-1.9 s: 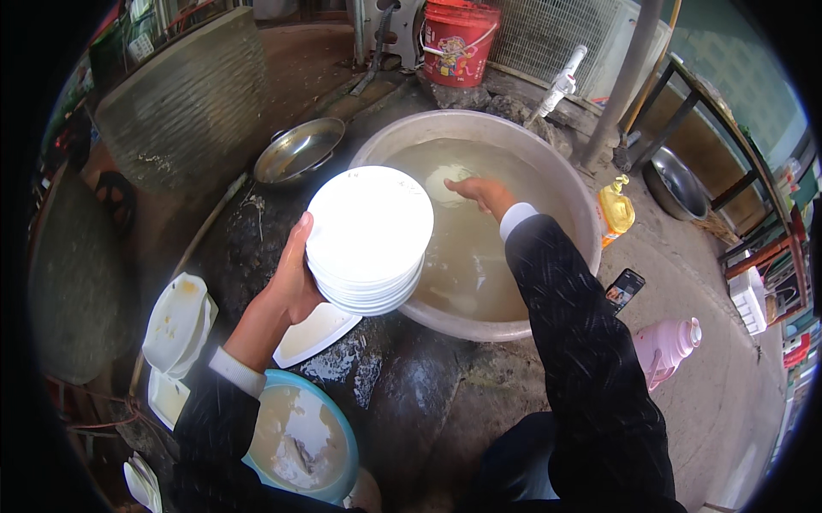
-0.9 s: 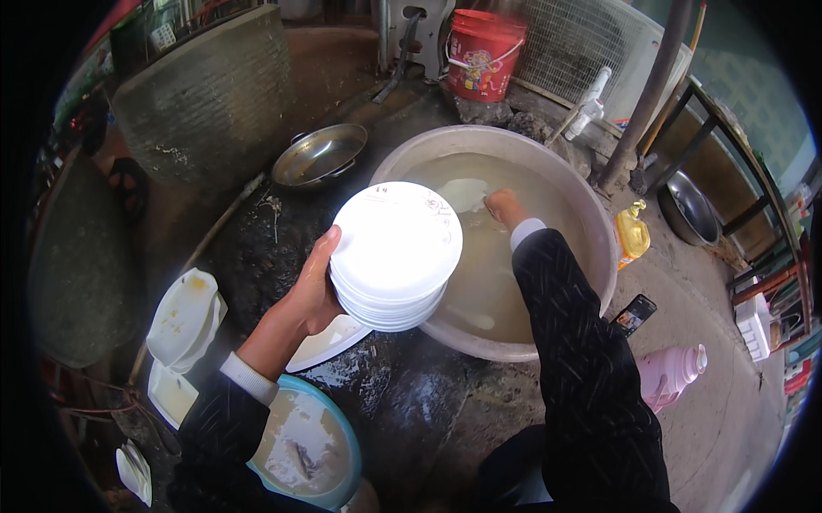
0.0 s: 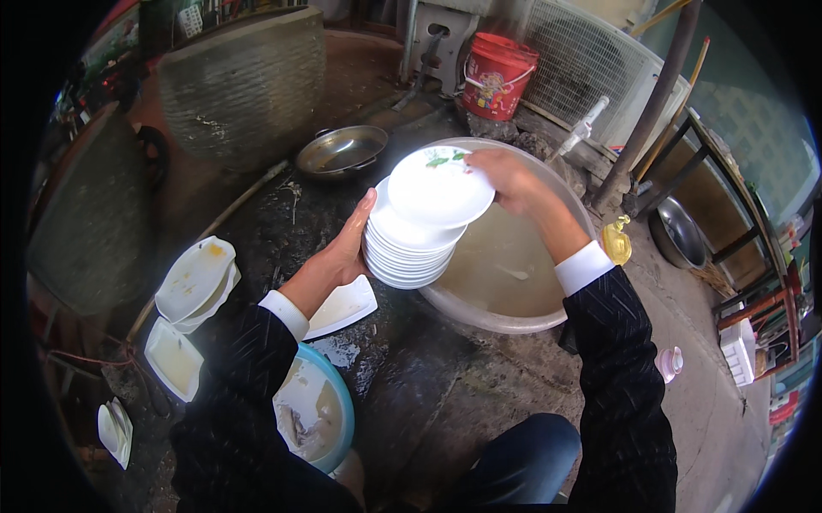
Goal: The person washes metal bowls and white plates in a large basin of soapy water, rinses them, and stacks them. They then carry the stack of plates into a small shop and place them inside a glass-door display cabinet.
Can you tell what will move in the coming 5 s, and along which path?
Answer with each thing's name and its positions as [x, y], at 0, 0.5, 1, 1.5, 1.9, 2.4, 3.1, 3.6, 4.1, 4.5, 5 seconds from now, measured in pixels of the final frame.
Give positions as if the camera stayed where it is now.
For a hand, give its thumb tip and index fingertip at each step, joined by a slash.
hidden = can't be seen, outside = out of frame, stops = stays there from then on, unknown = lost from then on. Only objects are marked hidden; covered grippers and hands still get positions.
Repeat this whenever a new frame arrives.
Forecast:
stack of white plates: [411, 240] [415, 233] [414, 229] [440, 211] [458, 185] [437, 188] [443, 175] [444, 177] [444, 179] [441, 192] [424, 225]
white plate with green leaf pattern: [441, 187] [422, 207] [437, 205] [468, 208] [485, 185] [492, 192] [507, 189] [509, 191] [508, 194] [483, 180] [450, 207]
left hand: [369, 186]/[390, 206] [366, 183]/[393, 201] [381, 176]/[404, 192] [412, 165]/[416, 172] [435, 136]/[436, 139] [478, 141]/[438, 150] [505, 146]/[448, 142] [508, 154]/[449, 142] [505, 151]/[445, 145] [443, 125]/[435, 152] [393, 177]/[418, 191]
right hand: [466, 156]/[460, 163] [455, 181]/[432, 196] [457, 204]/[429, 205] [475, 213]/[448, 195] [492, 196]/[465, 175] [488, 208]/[451, 178] [494, 205]/[450, 162] [494, 208]/[448, 166] [495, 210]/[449, 167] [491, 191]/[449, 174] [468, 199]/[437, 199]

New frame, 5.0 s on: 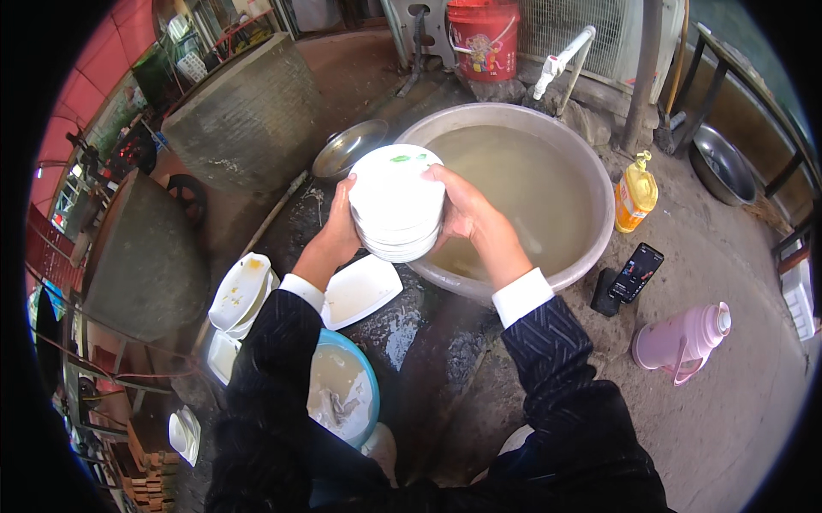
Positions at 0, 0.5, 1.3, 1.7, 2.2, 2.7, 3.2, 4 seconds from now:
left hand: [353, 172]/[390, 176] [352, 188]/[381, 191] [354, 191]/[374, 195] [354, 190]/[376, 192] [357, 191]/[376, 195] [352, 192]/[377, 196] [343, 192]/[378, 192] [343, 191]/[376, 191]
right hand: [424, 173]/[411, 178] [437, 144]/[412, 182] [463, 262]/[467, 264] [492, 282]/[491, 284] [537, 249]/[540, 245] [538, 256]/[535, 250] [522, 257]/[520, 256] [503, 251]/[499, 247]

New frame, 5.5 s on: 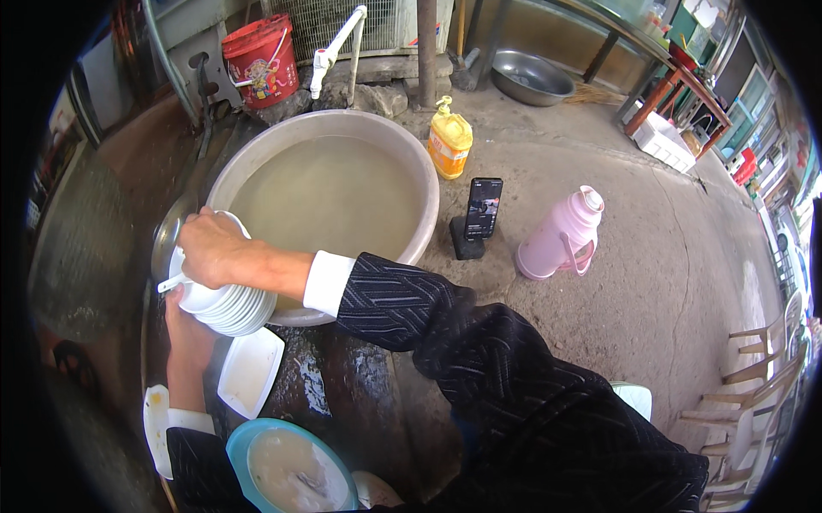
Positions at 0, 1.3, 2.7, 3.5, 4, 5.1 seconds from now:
stack of white plates: [225, 292] [223, 280] [214, 288] [248, 403] hidden hidden
white plate with green leaf pattern: [205, 267] [202, 262] [189, 273] [247, 398] hidden hidden
white ceramic soup spoon: [173, 282] [185, 270] [172, 284] [191, 408] hidden hidden
white ceramic soup spoon: hidden [202, 264] [192, 274] [247, 395] hidden hidden
left hand: [174, 283]/[203, 266] [156, 280]/[190, 258] [169, 286]/[181, 264] [174, 401]/[233, 373] unknown
right hand: [194, 262]/[194, 246] [230, 197]/[216, 243] [238, 224]/[232, 259] [331, 259]/[292, 291] unknown

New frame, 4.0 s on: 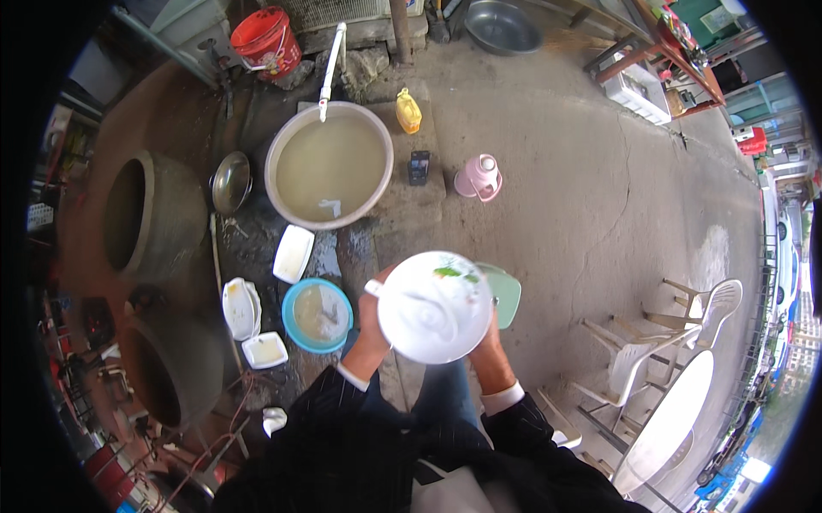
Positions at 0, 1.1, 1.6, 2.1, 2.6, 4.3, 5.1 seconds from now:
stack of white plates: [434, 308] [695, 318] [721, 221] [742, 166] [748, 155] [738, 84] [717, 39]
white plate with green leaf pattern: [435, 307] [696, 317] [722, 221] [743, 162] [749, 155] [738, 84] [717, 39]
white ceramic soup spoon: [411, 305] [692, 307] [718, 209] [743, 154] [747, 149] [736, 81] [715, 36]
white ceramic soup spoon: [435, 299] [699, 310] [722, 218] [743, 159] [749, 154] [738, 83] [716, 38]
left hand: [378, 285]/[407, 273] [688, 287]/[687, 293] [718, 192]/[717, 204] [751, 164]/[749, 172] [746, 139]/[745, 148] [734, 76]/[734, 79] [712, 33]/[713, 35]
right hand: [484, 280]/[450, 276] [708, 321]/[702, 307] [730, 232]/[722, 223] [745, 178]/[739, 168] [755, 165]/[751, 160] [742, 86]/[739, 83] [721, 41]/[718, 39]

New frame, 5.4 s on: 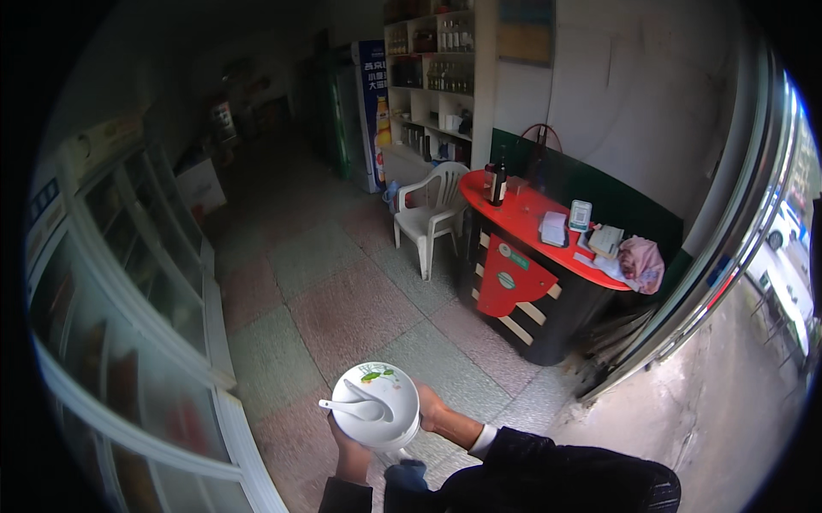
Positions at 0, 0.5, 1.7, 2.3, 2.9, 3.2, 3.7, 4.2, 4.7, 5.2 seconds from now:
stack of white plates: [376, 408] [302, 253] [283, 150] [276, 138] [271, 129] [266, 125] [263, 122] [258, 120] [253, 119] [249, 118]
white plate with green leaf pattern: [375, 401] [301, 251] [283, 149] [276, 138] [271, 128] [266, 125] [263, 122] [258, 120] [253, 119] [249, 118]
white ceramic soup spoon: [355, 408] [288, 253] [278, 151] [272, 140] [268, 130] [264, 127] [261, 123] [256, 121] [251, 120] [247, 119]
white ceramic soup spoon: [367, 399] [298, 249] [282, 148] [276, 138] [270, 128] [265, 125] [263, 122] [258, 120] [253, 119] [248, 118]
left hand: [325, 404]/[352, 384] [288, 248]/[292, 244] [271, 153]/[277, 153] [268, 143]/[272, 143] [264, 133]/[267, 133] [260, 129]/[263, 130] [258, 125]/[260, 126] [254, 123]/[256, 123] [249, 122]/[251, 122] [245, 120]/[247, 120]
right hand: [399, 377]/[382, 383] [320, 240]/[312, 245] [287, 142]/[284, 144] [279, 132]/[277, 134] [272, 123]/[271, 124] [268, 120]/[266, 122] [265, 118]/[264, 120] [260, 116]/[259, 118] [254, 115]/[253, 117] [251, 115]/[249, 117]

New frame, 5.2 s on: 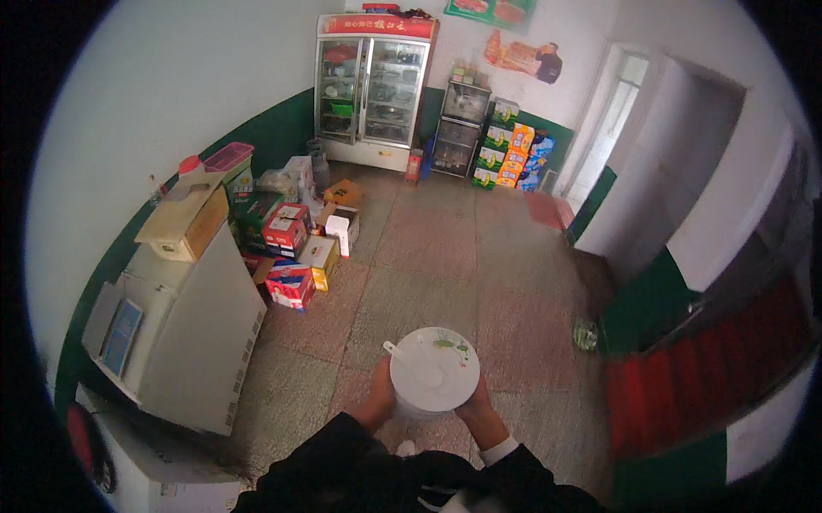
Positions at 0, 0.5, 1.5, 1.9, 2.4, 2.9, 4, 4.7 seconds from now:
stack of white plates: [434, 372] [428, 220] [449, 127] [455, 111] [450, 112] [405, 125] [354, 186] [353, 186]
white plate with green leaf pattern: [434, 368] [428, 219] [450, 126] [458, 109] [451, 110] [405, 125] [355, 186] [354, 185]
white ceramic soup spoon: [415, 364] [415, 216] [443, 124] [455, 109] [447, 111] [401, 127] [354, 188] [352, 188]
white ceramic soup spoon: [430, 359] hidden hidden hidden hidden hidden [354, 186] [352, 186]
left hand: [390, 354]/[410, 356] [401, 208]/[412, 213] [435, 123]/[441, 127] [446, 106]/[448, 108] [438, 109]/[440, 111] [393, 123]/[392, 124] [343, 185]/[345, 188] [344, 189]/[344, 191]
right hand: [465, 359]/[446, 350] [445, 210]/[437, 209] [459, 121]/[453, 120] [464, 108]/[459, 108] [456, 106]/[451, 107] [404, 126]/[398, 129] [355, 184]/[351, 188] [354, 177]/[352, 184]

